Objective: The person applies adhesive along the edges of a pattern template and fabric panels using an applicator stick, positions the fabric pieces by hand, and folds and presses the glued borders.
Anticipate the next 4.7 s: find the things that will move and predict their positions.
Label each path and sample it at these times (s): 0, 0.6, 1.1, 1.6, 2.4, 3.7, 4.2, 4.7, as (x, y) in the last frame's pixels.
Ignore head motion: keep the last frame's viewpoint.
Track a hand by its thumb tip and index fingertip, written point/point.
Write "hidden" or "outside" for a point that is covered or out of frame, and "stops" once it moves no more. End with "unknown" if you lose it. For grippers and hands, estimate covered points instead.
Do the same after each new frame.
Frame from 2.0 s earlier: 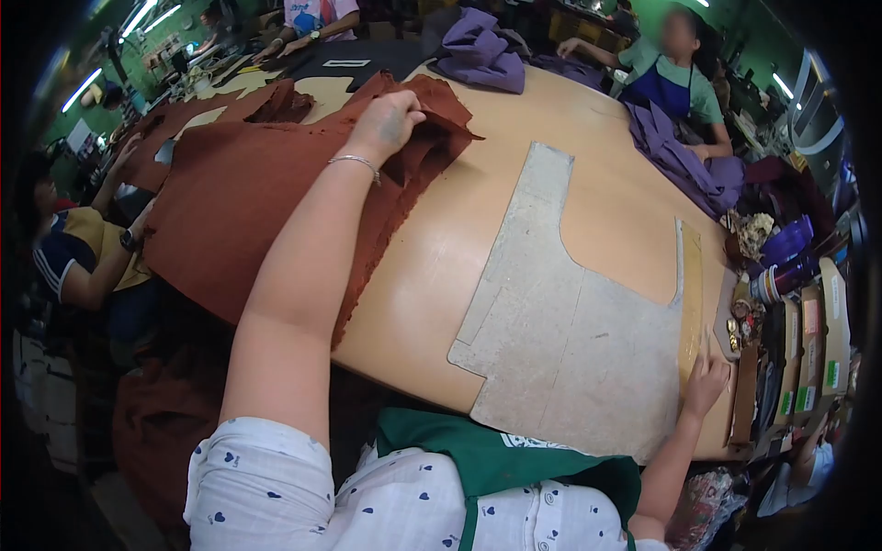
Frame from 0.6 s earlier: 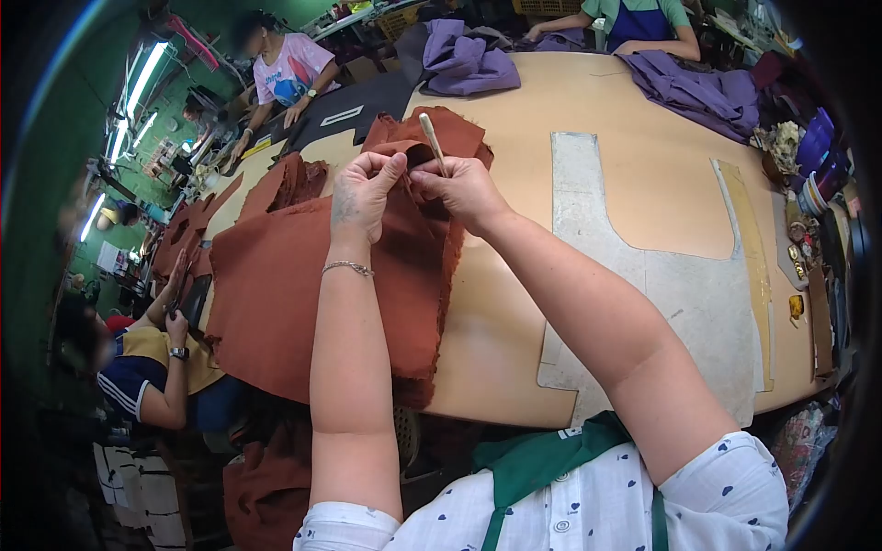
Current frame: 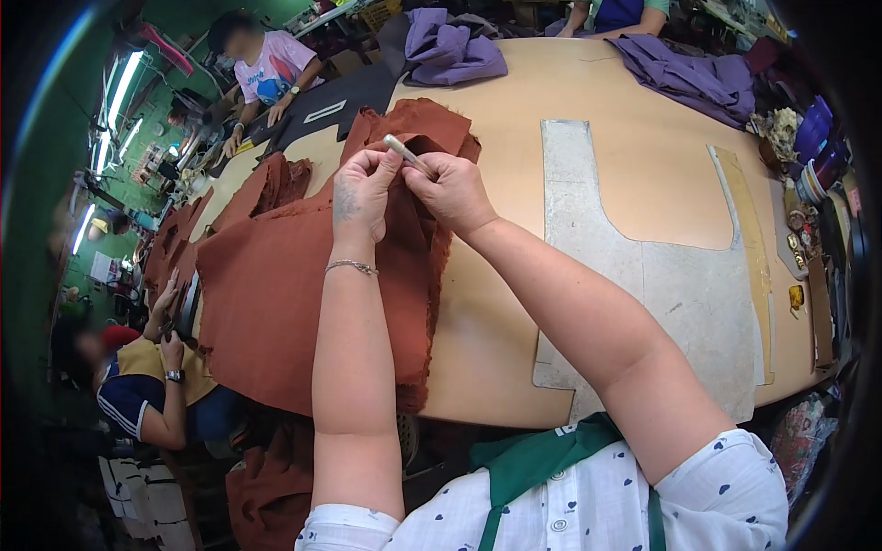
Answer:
slim applicator pen with white end: (407, 153) (425, 141) (441, 135) (439, 144) (261, 172) (797, 236) (767, 286) (783, 307)
rust-brown U-shaped fabric panel: (298, 282) (298, 285) (300, 284) (320, 271) (312, 170) (662, 191) (647, 218) (645, 219)
left hand: (394, 150)/(393, 159) (406, 163)/(394, 148) (409, 165)/(393, 143) (122, 248)/(131, 231) (333, 290)/(326, 264) (304, 228)/(275, 228) (562, 225)/(539, 206) (540, 223)/(518, 222)
right hand: (407, 173)/(411, 175) (415, 165)/(415, 169) (423, 165)/(425, 167) (444, 174)/(451, 172) (275, 226)/(289, 226) (778, 237)/(768, 230) (741, 306)/(745, 299) (766, 311)/(768, 310)

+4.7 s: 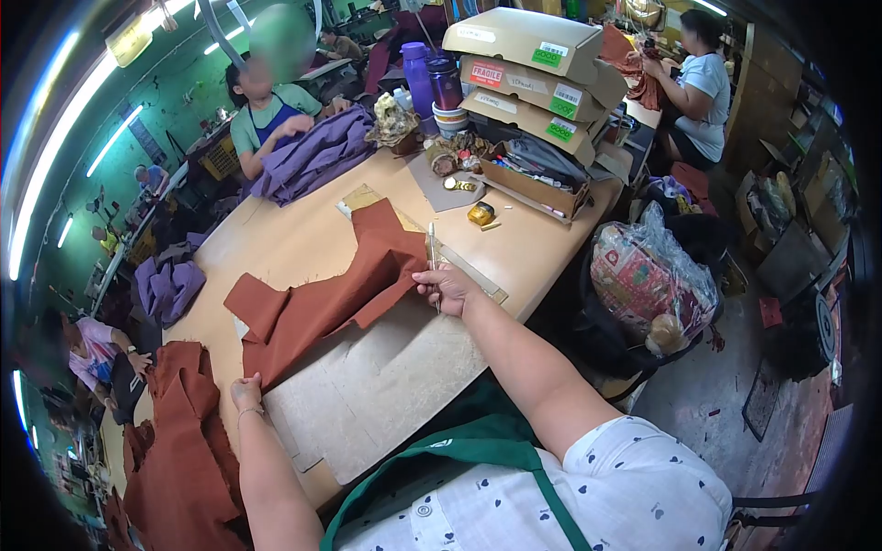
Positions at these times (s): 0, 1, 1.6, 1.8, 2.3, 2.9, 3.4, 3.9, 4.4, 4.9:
slim applicator pen with white end: (433, 252) (470, 258) (491, 249) (476, 253) (484, 249) stops
rust-brown U-shaped fabric panel: (335, 300) (364, 356) (364, 372) (368, 368) (362, 363) stops
left hand: (260, 372)/(251, 382) (266, 432)/(264, 426) (284, 457)/(259, 447) (279, 465)/(252, 453) (279, 467)/(253, 453) (283, 471)/(255, 456) (286, 473)/(258, 457) (283, 471)/(256, 455) (274, 468)/(251, 459) (274, 469)/(251, 460)
right hand: (415, 275)/(422, 270) (461, 281)/(457, 267) (501, 266)/(505, 266) (491, 256)/(487, 250) (493, 259)/(493, 245) (488, 259)/(493, 241) (491, 259)/(496, 240) (490, 258)/(494, 240) (502, 251)/(504, 247) (501, 254)/(503, 248)

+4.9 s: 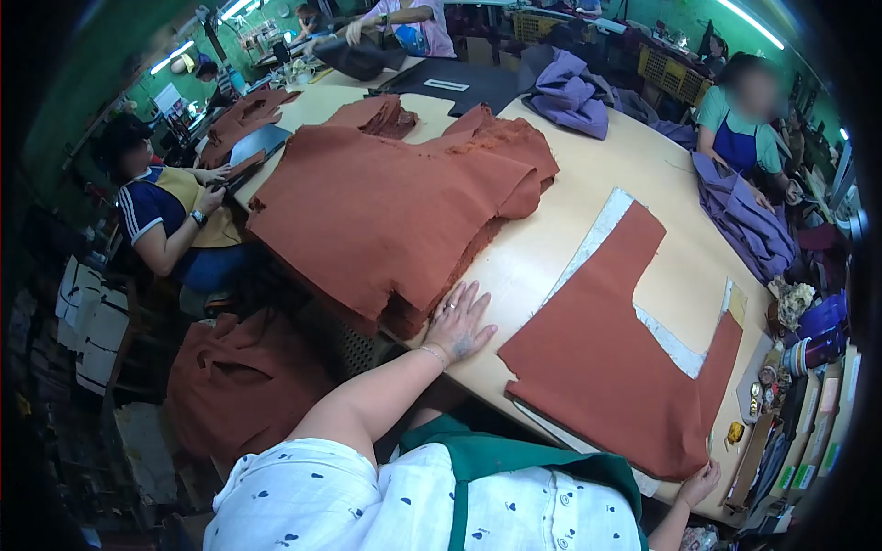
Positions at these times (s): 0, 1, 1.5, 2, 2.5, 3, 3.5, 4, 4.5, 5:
slim applicator pen with white end: (708, 452) (707, 462) (718, 465) (777, 355) (764, 345) (711, 423) (714, 436) (648, 404) (709, 406) (712, 406)
rust-brown U-shaped fabric panel: (613, 379) (620, 383) (623, 380) (654, 340) (666, 291) (626, 354) (612, 373) (605, 372) stops
left hand: (491, 329)/(484, 295) (530, 343)/(518, 321) (546, 310)/(541, 312) (620, 212)/(625, 217) (573, 223)/(568, 223) (557, 338)/(561, 313) (557, 229)/(551, 249) (607, 212)/(603, 185) (529, 291)/(518, 268) (530, 311)/(520, 282)
right hand: (708, 465)/(712, 463) (697, 468)/(698, 470) (702, 461)/(703, 454) (761, 359)/(761, 346) (745, 355)/(740, 352) (688, 436)/(701, 419) (701, 449)/(705, 452) (657, 418)/(666, 403) (704, 416)/(711, 416) (708, 418)/(714, 419)

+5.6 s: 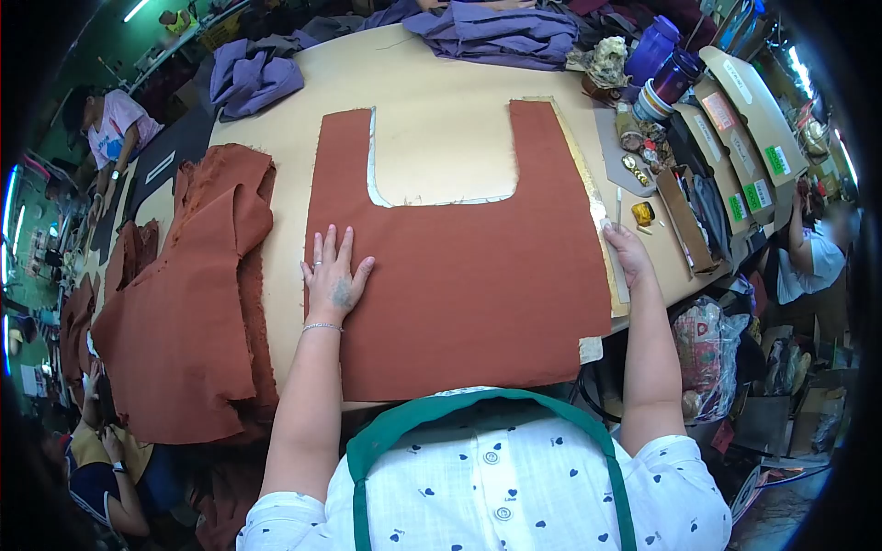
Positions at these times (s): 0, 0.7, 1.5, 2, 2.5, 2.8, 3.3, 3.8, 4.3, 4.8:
slim applicator pen with white end: (619, 208) (706, 253) (799, 324) (792, 375) (798, 361) (802, 355) (791, 405) (777, 350) (588, 196) (584, 190)
rust-brown U-shaped fabric panel: (462, 289) (452, 276) (451, 265) (443, 185) stops
gray U-shaped pattern template with yellow taped edge: (598, 220) (646, 129) (687, 192) (684, 206) (658, 207) (659, 207) (685, 256) (600, 285) (458, 273) (441, 271)
left hand: (371, 261)/(348, 231) (403, 271)/(373, 229) (503, 358)/(506, 303) (541, 176)/(530, 153) (490, 164)/(472, 137) (499, 364)/(513, 319) (494, 341)/(503, 310) (352, 214)/(375, 209) (318, 254)/(303, 236) (323, 265)/(303, 243)
right hand: (605, 226)/(599, 228) (738, 172)/(735, 170) (778, 298)/(778, 287) (776, 354)/(778, 339) (780, 344)/(783, 326) (784, 335)/(787, 320) (786, 382)/(787, 361) (758, 347)/(754, 328) (581, 215)/(591, 221) (579, 202)/(587, 211)

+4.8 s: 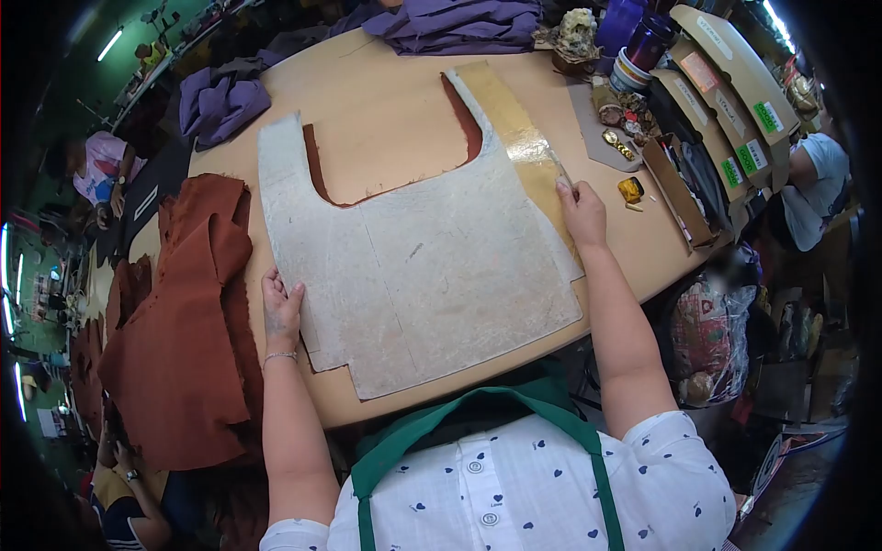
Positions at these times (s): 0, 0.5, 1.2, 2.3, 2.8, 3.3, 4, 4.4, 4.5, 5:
left hand: (301, 284)/(280, 264) (303, 279)/(277, 264) (306, 286)/(278, 268) (304, 286)/(277, 266) (306, 284)/(279, 265) (307, 283)/(283, 264) (302, 311)/(288, 305) stops
right hand: (557, 186)/(569, 195) (548, 191)/(565, 191) (559, 181)/(569, 189) (555, 191)/(560, 192) (554, 195)/(563, 192) (552, 196)/(561, 193) (560, 204)/(566, 196) (558, 207)/(565, 198) (556, 209)/(565, 200) (551, 212)/(563, 203)

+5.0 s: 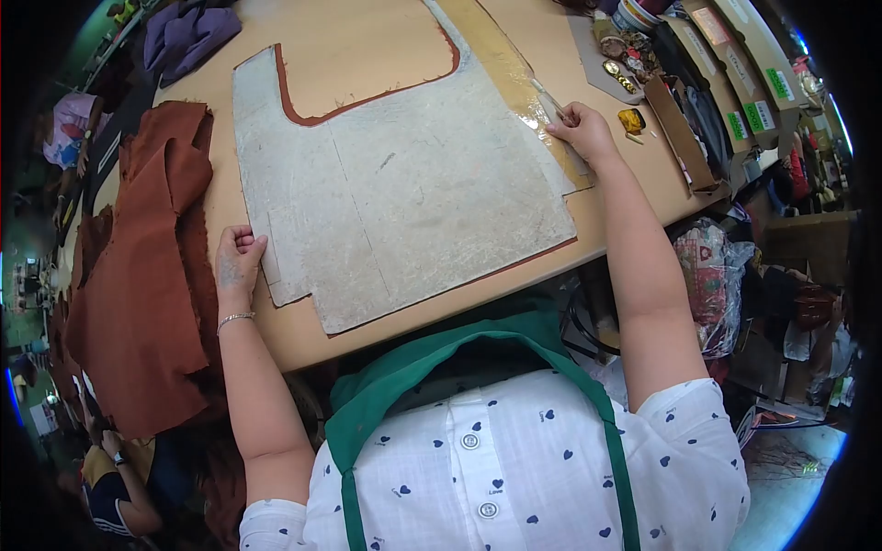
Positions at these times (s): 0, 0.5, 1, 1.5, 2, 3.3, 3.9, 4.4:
slim applicator pen with white end: (550, 98) (553, 101) (554, 103) (554, 104) (539, 147) (313, 274) (379, 322) (417, 311)
gray U-shaped pattern template with yellow taped edge: (411, 190) (408, 186) (411, 182) (416, 183) (387, 192) stops
left hand: (264, 239)/(251, 231) (267, 238)/(253, 230) (267, 238)/(250, 235) (265, 237)/(250, 233) (274, 268)/(240, 228) unknown
right hand: (546, 130)/(560, 123) (549, 130)/(562, 123) (552, 129)/(560, 122) (552, 129)/(559, 120) (518, 131)/(496, 140) (285, 298)/(293, 293) (344, 338)/(349, 332) (378, 321)/(383, 316)

